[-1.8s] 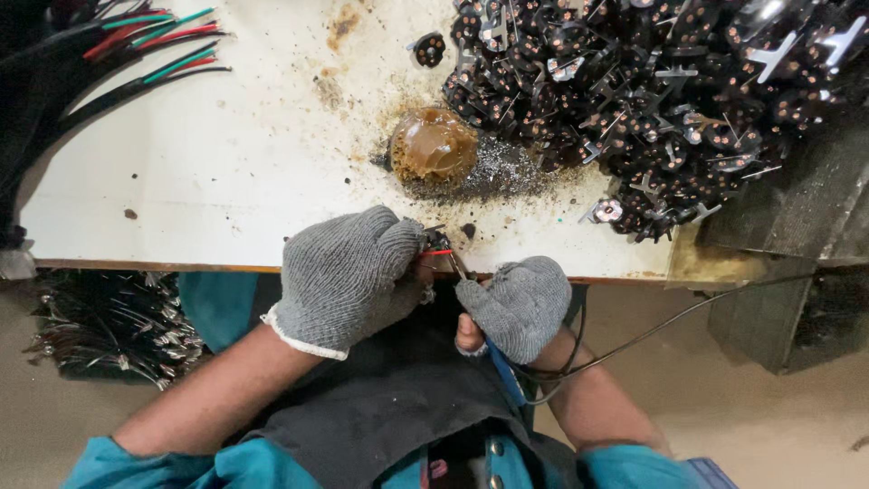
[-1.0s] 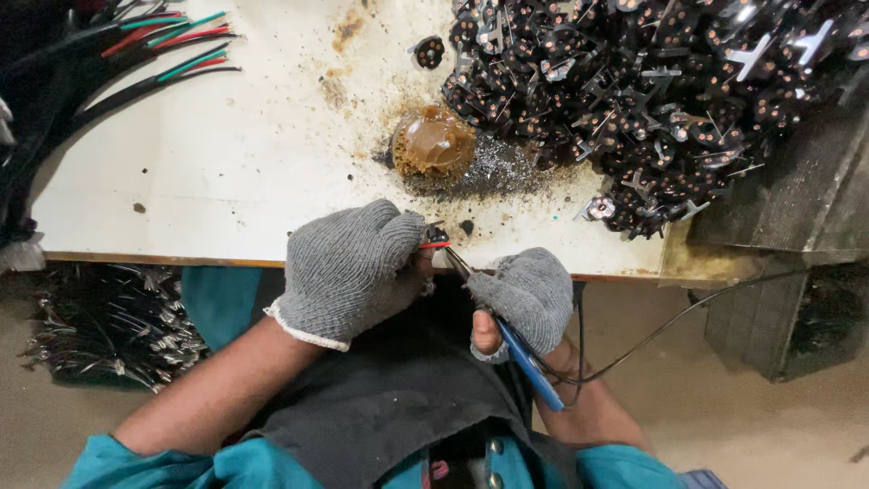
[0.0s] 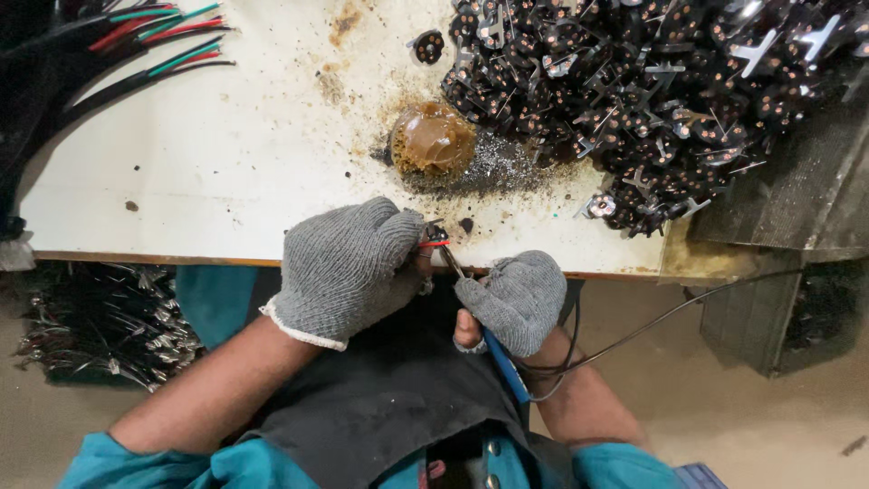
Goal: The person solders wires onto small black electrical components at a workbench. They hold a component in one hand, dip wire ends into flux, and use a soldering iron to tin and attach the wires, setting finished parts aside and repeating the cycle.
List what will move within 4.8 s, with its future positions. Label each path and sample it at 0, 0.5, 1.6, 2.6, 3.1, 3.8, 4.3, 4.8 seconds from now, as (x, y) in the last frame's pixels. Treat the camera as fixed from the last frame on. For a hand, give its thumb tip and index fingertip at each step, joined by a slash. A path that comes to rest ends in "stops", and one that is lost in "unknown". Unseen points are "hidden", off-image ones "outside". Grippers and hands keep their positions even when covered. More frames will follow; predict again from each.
blue-handled soldering iron: (489, 336) (513, 311) (507, 308) (521, 316) (504, 283) (505, 284) (510, 286) (549, 278)
black cable with red and green wires: (424, 244) (423, 241) (424, 238) (411, 247) (401, 254) (404, 264) (403, 259) (350, 148)
small round black component: (436, 234) (434, 230) (436, 228) (434, 247) (408, 222) (430, 228) (424, 218) (350, 105)
left hand: (426, 258)/(402, 247) (420, 251)/(402, 243) (425, 269)/(408, 242) (422, 264)/(415, 222) (403, 275)/(394, 266) (411, 283)/(404, 269) (419, 280)/(412, 264) (376, 187)/(353, 191)
right hand: (461, 303)/(460, 289) (483, 282)/(486, 261) (473, 275)/(479, 250) (485, 279)/(501, 252) (470, 242)/(505, 230) (448, 264)/(480, 257) (449, 269)/(502, 249) (485, 236)/(544, 249)

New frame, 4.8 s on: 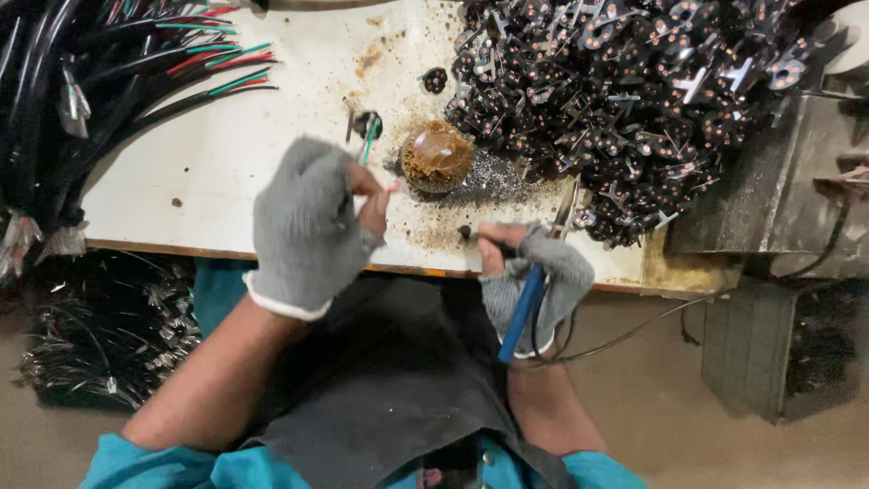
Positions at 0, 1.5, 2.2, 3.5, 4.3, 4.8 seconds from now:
blue-handled soldering iron: (536, 278) (501, 288) (472, 284) (487, 289) (488, 336) (488, 334)
black cable with red and green wires: (364, 160) (368, 266) (412, 248) (417, 247) stops
small round black component: (367, 125) (408, 256) (427, 248) stops
left hand: (385, 195)/(365, 196) (366, 299)/(361, 289) (408, 267)/(399, 252) (413, 256)/(406, 248) (418, 267)/(409, 249) (420, 262)/(413, 244)
right hand: (479, 243)/(531, 250) (430, 287)/(476, 269) (433, 256)/(439, 248) (427, 291)/(456, 255) (453, 319)/(451, 297) (457, 316)/(456, 291)

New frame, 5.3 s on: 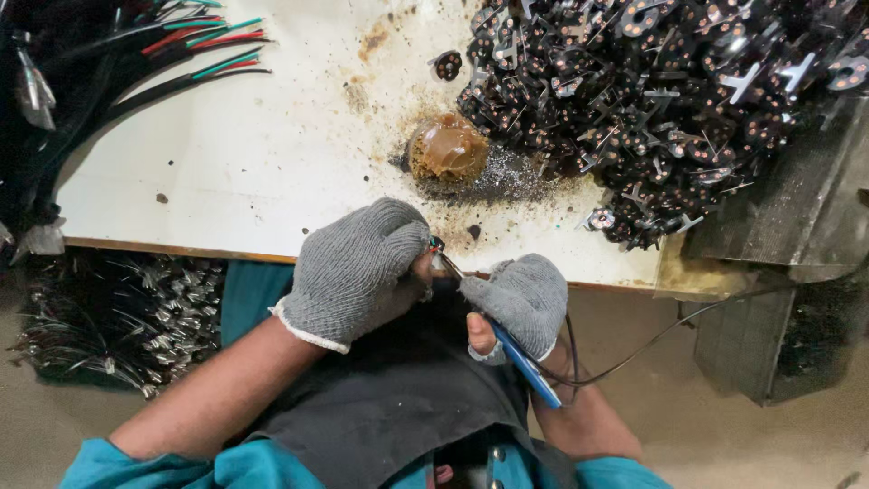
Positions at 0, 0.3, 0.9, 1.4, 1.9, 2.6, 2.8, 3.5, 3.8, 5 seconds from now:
blue-handled soldering iron: (502, 336) (488, 342) (500, 337) (503, 330) (512, 319) (585, 277) (610, 233) (586, 190) (517, 302) (490, 299)
small round black component: hidden hidden hidden hidden hidden hidden hidden hidden (470, 264) (474, 224)
right hand: (471, 313)/(470, 288) (459, 323)/(456, 305) (468, 312)/(464, 293) (473, 308)/(472, 282) (476, 301)/(486, 278) (562, 256)/(588, 211) (561, 183)/(613, 178) (558, 159)/(594, 127) (478, 265)/(500, 243) (476, 270)/(471, 271)

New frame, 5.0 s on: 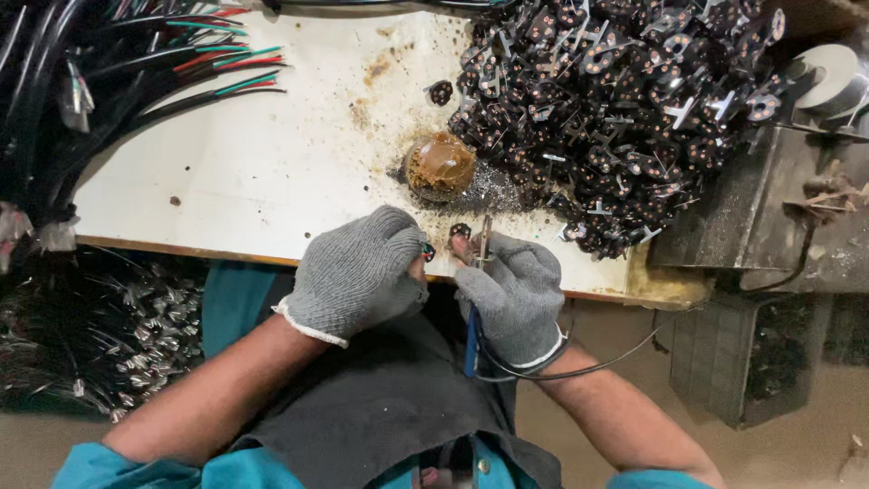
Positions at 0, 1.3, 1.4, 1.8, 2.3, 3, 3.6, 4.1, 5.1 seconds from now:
blue-handled soldering iron: (475, 302) (486, 266) (485, 268) (485, 275) (480, 276) (522, 334) (505, 357) (512, 350) (512, 350)
black cable with red and green wires: (421, 253) (431, 96) hidden hidden hidden hidden hidden hidden hidden
small round black component: (460, 232) (450, 230) (450, 236) (441, 239) stops
black cable with red and green wires: hidden hidden hidden hidden (55, 35) (375, 325) (412, 316) (394, 319) (421, 312)
left hand: (417, 264)/(409, 254) (449, 109)/(435, 43) (616, 139)/outside (269, 163)/(256, 168) (73, 125)/(48, 106) (355, 353)/(363, 314) (413, 322)/(412, 304) (412, 345)/(430, 294) (421, 327)/(425, 311)
right hand: (462, 276)/(457, 275) (457, 241)/(453, 219) (453, 241)/(455, 220) (432, 256)/(456, 238) (429, 258)/(453, 235) (447, 310)/(468, 297) (439, 314)/(451, 313) (441, 327)/(453, 320) (444, 328)/(459, 323)

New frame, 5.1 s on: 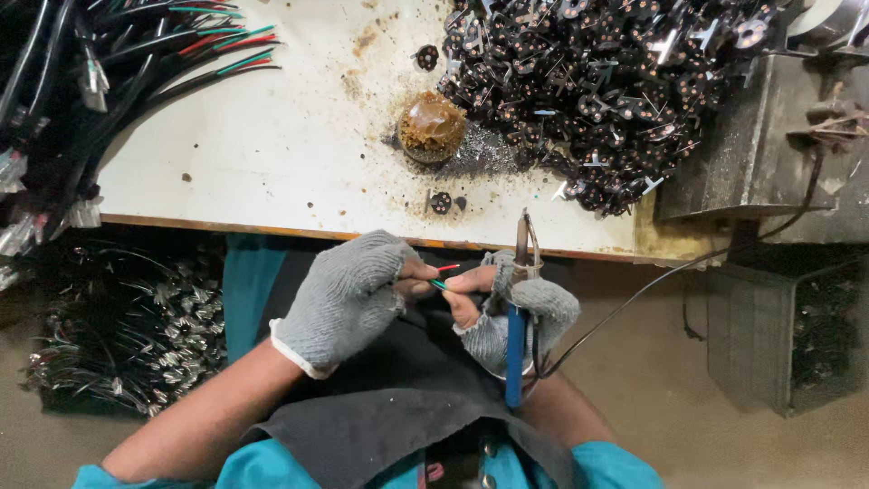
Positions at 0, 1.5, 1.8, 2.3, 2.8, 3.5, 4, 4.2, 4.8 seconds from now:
blue-handled soldering iron: (517, 310) (512, 292) (508, 287) (517, 230) (496, 244) (467, 244) (492, 275) (487, 289) (484, 308)
black cable with red and green wires: (424, 277) (386, 273) (388, 267) (358, 146) (373, 145) (345, 222) (404, 217) (406, 216) (412, 219)
left hand: (424, 290)/(427, 274) (419, 289)/(402, 214) (422, 281)/(403, 266) (389, 154)/(371, 153) (397, 151)/(380, 148) (376, 230)/(364, 226) (415, 227)/(399, 214) stops
right hand: (448, 292)/(462, 286) (438, 287)/(452, 281) (436, 277)/(446, 271) (467, 205)/(498, 202) (456, 235)/(460, 216) (417, 225)/(441, 202) (459, 268)/(472, 236) (454, 271)/(462, 256) (458, 283)/(455, 257)

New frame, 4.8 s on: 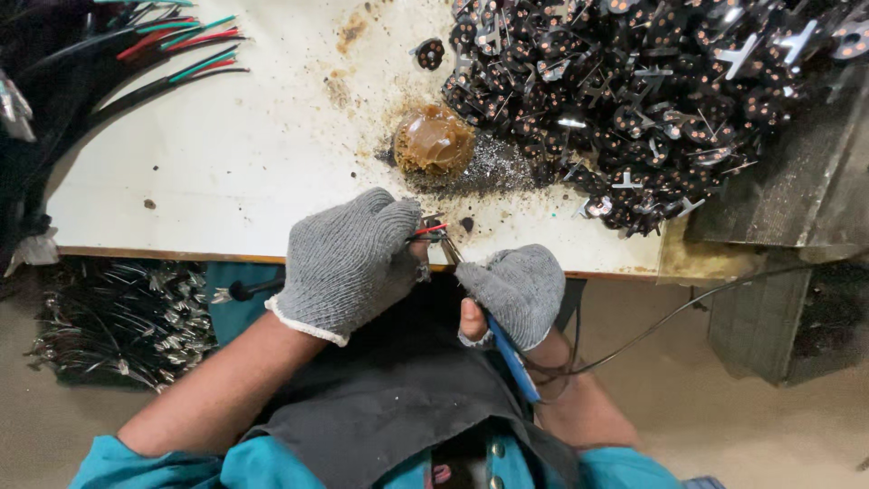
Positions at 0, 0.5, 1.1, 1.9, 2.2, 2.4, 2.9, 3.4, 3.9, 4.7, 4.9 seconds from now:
blue-handled soldering iron: (492, 326) (489, 326) (503, 325) (489, 323) (494, 324) (527, 302) (516, 266) (518, 255) (524, 274) (504, 263) (509, 272)
small round black component: (433, 227) (434, 228) (434, 228) (434, 228) (434, 227) (436, 227) (432, 223) (433, 223) (433, 224) (413, 208) (409, 208)
black cable with red and green wires: (414, 236) (416, 235) (416, 233) (416, 235) (416, 234) (419, 231) (419, 231) (424, 235) (406, 258) (406, 257) (410, 263)
left hand: (421, 242)/(406, 233) (422, 243)/(404, 236) (421, 236)/(403, 233) (425, 241)/(405, 235) (422, 239)/(405, 234) (423, 239)/(407, 231) (424, 246)/(409, 232) (427, 246)/(409, 235) (431, 266)/(421, 265) (419, 275)/(413, 257) (420, 281)/(406, 270)
right hand: (465, 296)/(462, 269) (462, 302)/(457, 278) (474, 298)/(471, 274) (462, 303)/(458, 279) (464, 298)/(463, 270) (486, 288)/(496, 257) (460, 245)/(494, 216) (442, 238)/(467, 223) (443, 265)/(465, 249) (443, 254)/(481, 231) (443, 268)/(489, 237)

